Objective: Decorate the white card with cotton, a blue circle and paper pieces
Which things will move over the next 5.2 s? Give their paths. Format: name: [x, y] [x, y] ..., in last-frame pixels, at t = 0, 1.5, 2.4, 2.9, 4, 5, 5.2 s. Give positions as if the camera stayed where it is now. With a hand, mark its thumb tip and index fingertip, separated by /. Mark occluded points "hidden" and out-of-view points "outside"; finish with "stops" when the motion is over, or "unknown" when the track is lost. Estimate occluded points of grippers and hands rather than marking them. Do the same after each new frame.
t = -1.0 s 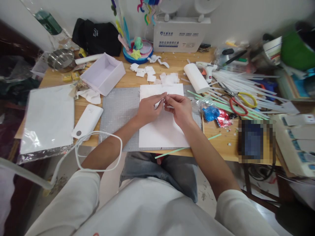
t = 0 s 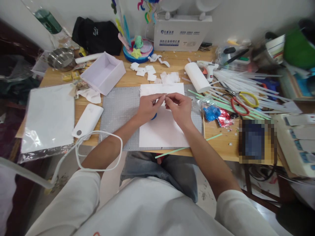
small white tissue paper piece: [165, 98] [158, 91] [157, 90] [154, 89] [164, 96] stops
left hand: [165, 96]/[168, 98] [155, 87]/[155, 94] [156, 85]/[155, 95] [143, 80]/[153, 76] [163, 93]/[164, 95] [167, 97]/[168, 92] [166, 93]/[167, 90]
right hand: [164, 97]/[164, 99] [174, 77]/[174, 78] [165, 84]/[167, 85] [172, 78]/[172, 74] [166, 94]/[169, 94] [168, 92]/[169, 97] [167, 94]/[168, 98]

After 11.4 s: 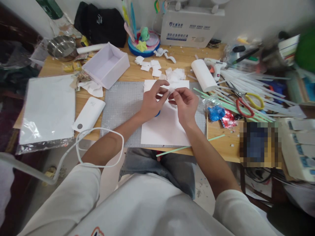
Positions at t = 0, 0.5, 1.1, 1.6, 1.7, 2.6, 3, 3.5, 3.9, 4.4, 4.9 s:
left hand: [169, 93]/[170, 87] [171, 91]/[172, 92] [171, 91]/[171, 93] [170, 92]/[171, 92] [171, 92]/[172, 92] [168, 84]/[168, 92] [165, 87]/[169, 89] [173, 95]/[174, 89] [172, 95]/[173, 90] [172, 93]/[172, 91] [172, 91]/[171, 90]
right hand: [173, 91]/[173, 94] [172, 92]/[172, 93] [171, 91]/[170, 94] [174, 90]/[173, 94] [175, 89]/[173, 93] [171, 92]/[173, 93] [174, 90]/[182, 86] [172, 93]/[178, 88] [173, 94]/[177, 89] [171, 94]/[176, 88] [173, 91]/[180, 87]

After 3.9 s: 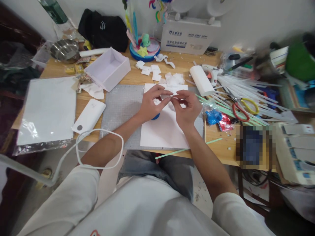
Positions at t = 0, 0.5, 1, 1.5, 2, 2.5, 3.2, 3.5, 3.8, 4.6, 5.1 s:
left hand: [172, 99]/[173, 94] [171, 97]/[171, 95] [171, 95]/[170, 93] [175, 100]/[171, 98] [171, 96]/[169, 96] [169, 96]/[169, 95] [167, 94]/[169, 94] [166, 95]/[170, 94] [166, 96]/[170, 95] [171, 96]/[172, 97] [168, 94]/[168, 96]
right hand: [172, 98]/[177, 93] [170, 98]/[175, 92] [173, 95]/[179, 91] [171, 96]/[179, 91] [173, 95]/[172, 92] [170, 97]/[170, 97] [173, 96]/[171, 98] [170, 97]/[170, 98] [171, 97]/[170, 99] [172, 97]/[169, 98] [179, 91]/[178, 96]

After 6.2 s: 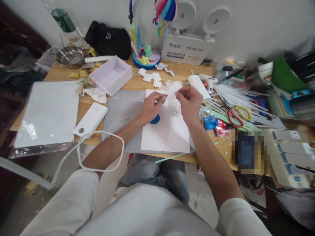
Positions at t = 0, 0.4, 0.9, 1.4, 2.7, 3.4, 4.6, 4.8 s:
small white tissue paper piece: [166, 98] [164, 95] [170, 99] [171, 104] stops
left hand: [165, 97]/[167, 99] [162, 97]/[164, 91] [167, 103]/[168, 94] [169, 104]/[171, 102] [170, 107]/[176, 102] [168, 110]/[177, 102] [171, 109]/[177, 102] [170, 105]/[174, 103]
right hand: [176, 93]/[178, 92] [184, 84]/[183, 81] [171, 101]/[174, 97] [174, 103]/[176, 103] [170, 105]/[170, 106] stops

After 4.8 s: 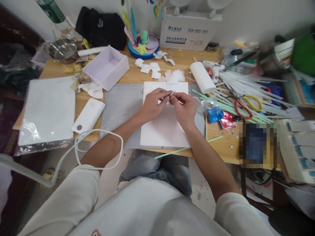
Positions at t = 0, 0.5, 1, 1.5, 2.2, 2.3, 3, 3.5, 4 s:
left hand: [170, 97]/[174, 94] [169, 97]/[171, 98] stops

